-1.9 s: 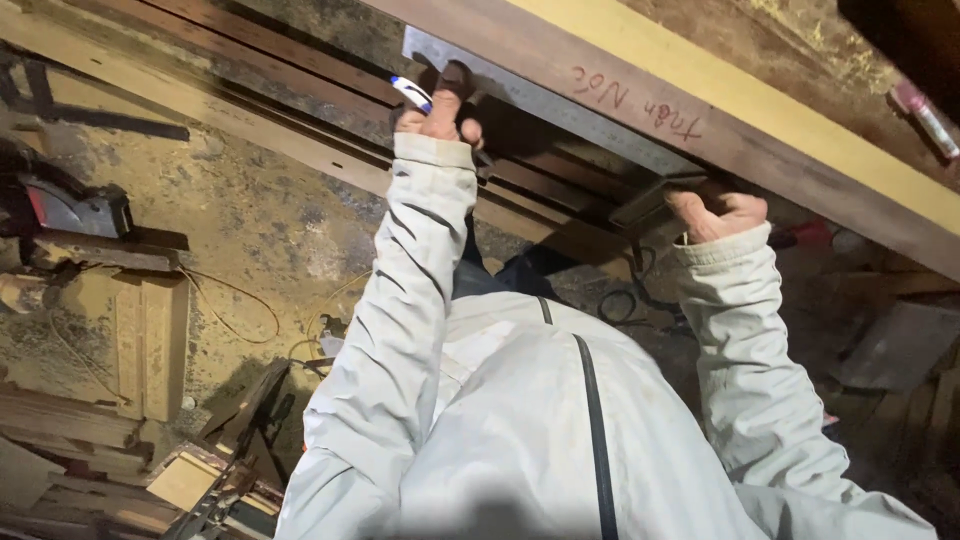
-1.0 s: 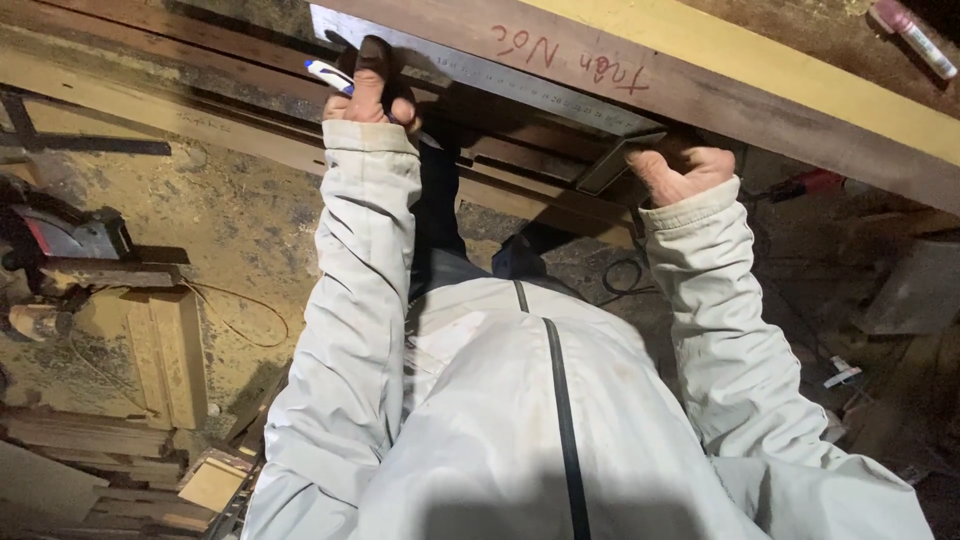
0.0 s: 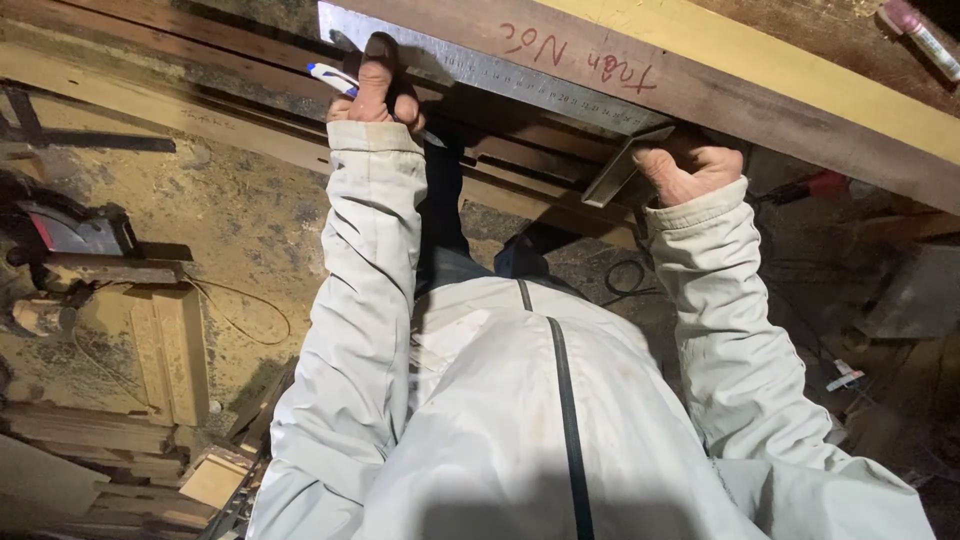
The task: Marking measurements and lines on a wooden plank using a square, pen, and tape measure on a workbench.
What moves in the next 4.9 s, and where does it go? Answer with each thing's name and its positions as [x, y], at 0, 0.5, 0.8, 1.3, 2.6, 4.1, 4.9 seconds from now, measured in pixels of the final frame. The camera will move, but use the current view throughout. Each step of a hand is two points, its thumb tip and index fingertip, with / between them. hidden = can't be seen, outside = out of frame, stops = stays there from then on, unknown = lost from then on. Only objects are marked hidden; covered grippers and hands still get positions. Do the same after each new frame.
steel try square: [522, 85] [531, 83] [544, 87] [550, 84] [585, 160] [713, 143] [705, 135]
blue and white ballpoint pen: [348, 87] [361, 85] [374, 89] [386, 90] [429, 151] [544, 133] [540, 130]
left hand: [374, 66]/[379, 39] [385, 55]/[374, 93] [401, 61]/[406, 95] [413, 85]/[437, 63] [489, 141]/[476, 145] [583, 107]/[582, 121] [574, 104]/[572, 125]
right hand: [637, 145]/[696, 187] [646, 142]/[694, 183] [654, 150]/[693, 186] [652, 141]/[713, 182] [668, 205]/[682, 195] [808, 194]/[806, 208] [799, 189]/[813, 219]

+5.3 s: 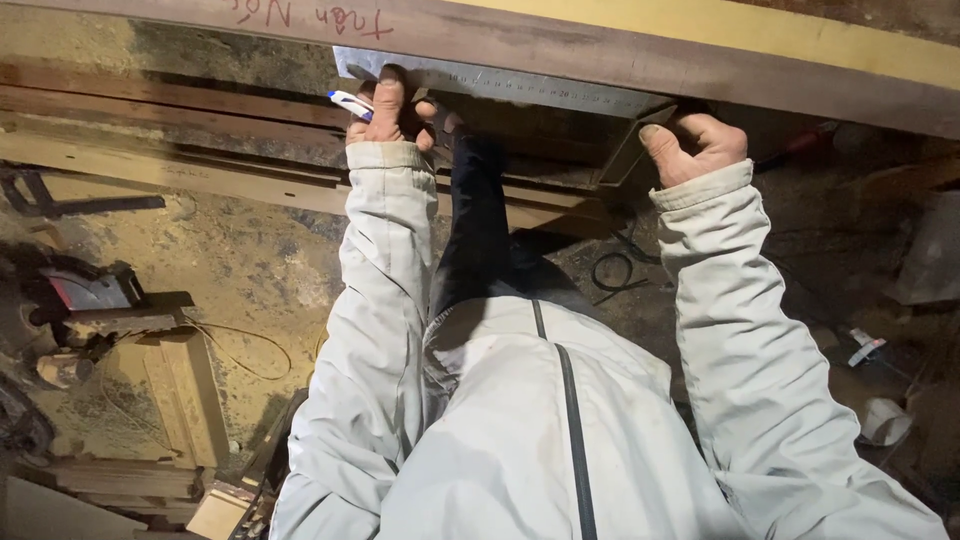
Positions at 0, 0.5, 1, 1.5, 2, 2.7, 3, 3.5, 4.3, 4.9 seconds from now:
steel try square: [525, 87] [539, 137] [651, 192] [655, 105] [652, 100] [653, 102] [652, 163] [732, 124] stops
blue and white ballpoint pen: [362, 110] [385, 149] [467, 274] [481, 269] [483, 264] [508, 233] [509, 211] [545, 162] [555, 161] [553, 162]
left hand: [388, 79]/[401, 92] [421, 136]/[431, 145] [476, 246]/[492, 257] [488, 247]/[508, 263] [494, 241]/[515, 258] [526, 216]/[544, 216] [535, 191]/[550, 194] [579, 131]/[583, 151] [592, 132]/[599, 144] [590, 135]/[597, 138]
right hand: [646, 127]/[661, 150] [647, 169]/[651, 163] [710, 214]/[704, 209] [686, 124]/[689, 109] [685, 116]/[689, 97] [692, 105]/[692, 105] [759, 172]/[748, 169] [853, 162]/[836, 174] stops

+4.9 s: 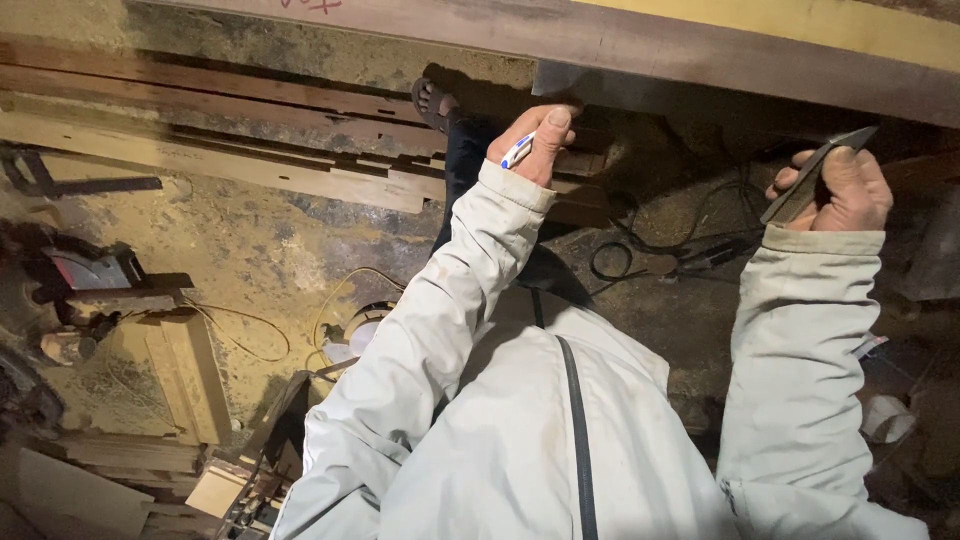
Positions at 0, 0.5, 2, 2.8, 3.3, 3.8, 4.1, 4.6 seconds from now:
steel try square: [717, 105] [736, 144] [628, 67] [623, 69] stops
blue and white ballpoint pen: [525, 144] [505, 201] [520, 166] [542, 152] [546, 147] [550, 160] [561, 160] [550, 155]
left hand: [561, 115]/[573, 119] [544, 179]/[548, 200] [540, 163]/[545, 125] [564, 151]/[563, 104] [567, 150]/[560, 102] [569, 162]/[566, 115] [577, 181]/[581, 126] [570, 156]/[571, 116]
right hand: [839, 145]/[826, 159] [827, 162]/[794, 150] [655, 74]/[653, 57] [646, 67]/[649, 57] [652, 67]/[647, 62] [655, 70]/[647, 59] [652, 70]/[648, 58] [647, 72]/[646, 61]

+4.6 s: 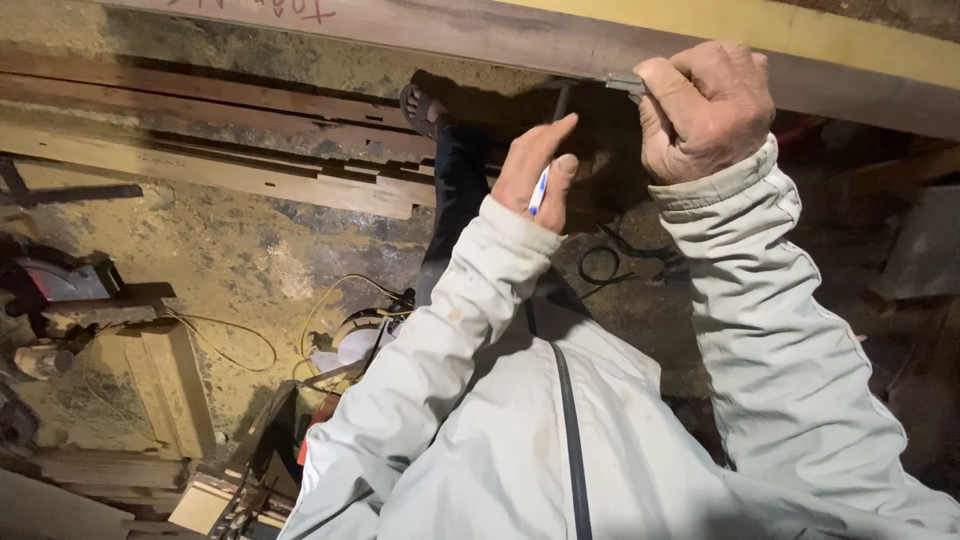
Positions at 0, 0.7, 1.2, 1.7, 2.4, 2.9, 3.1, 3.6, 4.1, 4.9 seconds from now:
steel try square: [615, 81] [556, 73] [546, 75] [545, 71] [538, 311] [424, 264] [398, 128] outside outside hidden
blue and white ballpoint pen: [547, 162] [513, 186] [499, 158] [506, 152] [506, 318] [397, 301] [430, 205] outside hidden hidden
red and white marker: hidden hidden hidden hidden hidden outside outside [751, 171] [641, 312] [673, 173]
left hand: [568, 163]/[568, 123] [528, 203]/[534, 163] [516, 169]/[519, 127] [527, 153]/[527, 112] [532, 319]/[524, 321] [412, 293]/[420, 275] [387, 147]/[359, 120] outside [585, 344]/[577, 328] [472, 342]/[469, 368]
right hand: [643, 81]/[642, 70] [599, 77]/[590, 69] [597, 71]/[590, 62] [598, 70]/[587, 60] [550, 288]/[544, 284] outside outside [759, 178]/[756, 163] [631, 304]/[623, 308] [657, 155]/[626, 153]

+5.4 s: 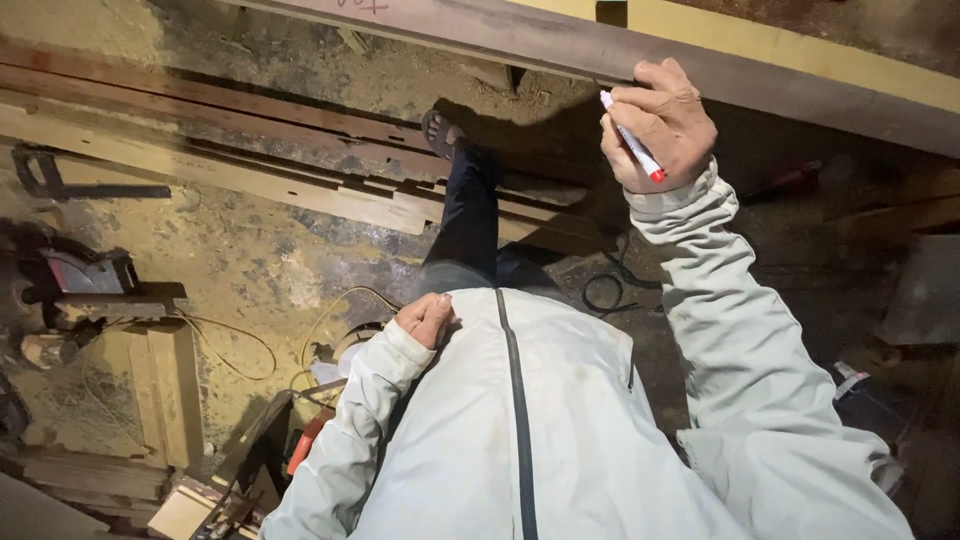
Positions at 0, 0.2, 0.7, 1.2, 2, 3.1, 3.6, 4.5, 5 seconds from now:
red and white marker: [631, 137] [631, 136] [636, 137] [616, 141] [617, 138] [592, 129] [577, 134] stops
right hand: [610, 111]/[610, 114] [612, 110]/[612, 113] [614, 109]/[612, 111] [598, 111]/[600, 119] [605, 110]/[604, 115] [571, 106]/[570, 104] [558, 102]/[558, 110] [569, 99]/[564, 109] [568, 104]/[568, 114]

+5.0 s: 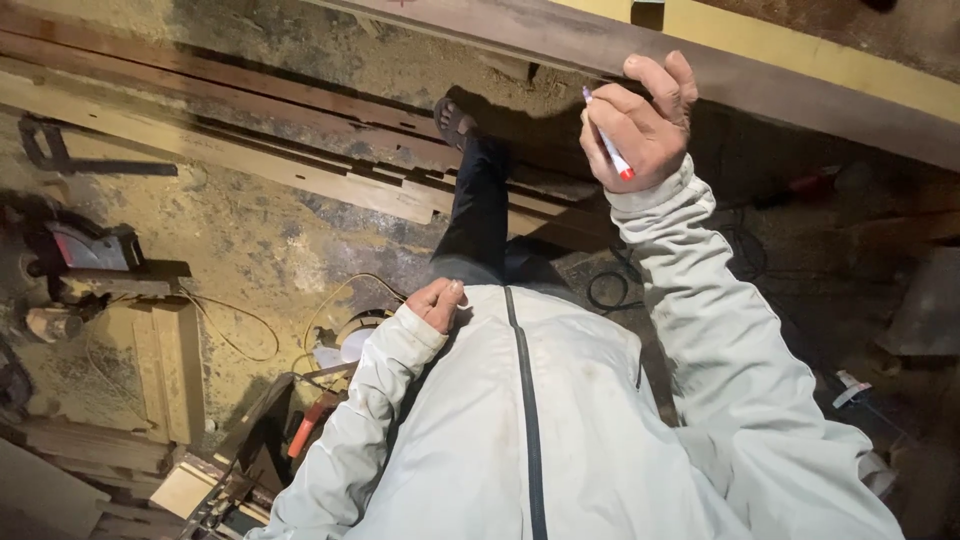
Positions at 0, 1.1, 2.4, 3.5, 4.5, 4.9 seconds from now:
red and white marker: [606, 137] [714, 392] [729, 483] outside outside outside
left hand: [458, 284]/[462, 306] [636, 398]/[641, 376] [758, 526]/[719, 501] [910, 301]/[880, 317] [830, 323]/[809, 327] [822, 321]/[801, 326]
right hand: [594, 105]/[593, 114] [706, 390]/[680, 377] [730, 475]/[702, 450] outside outside outside

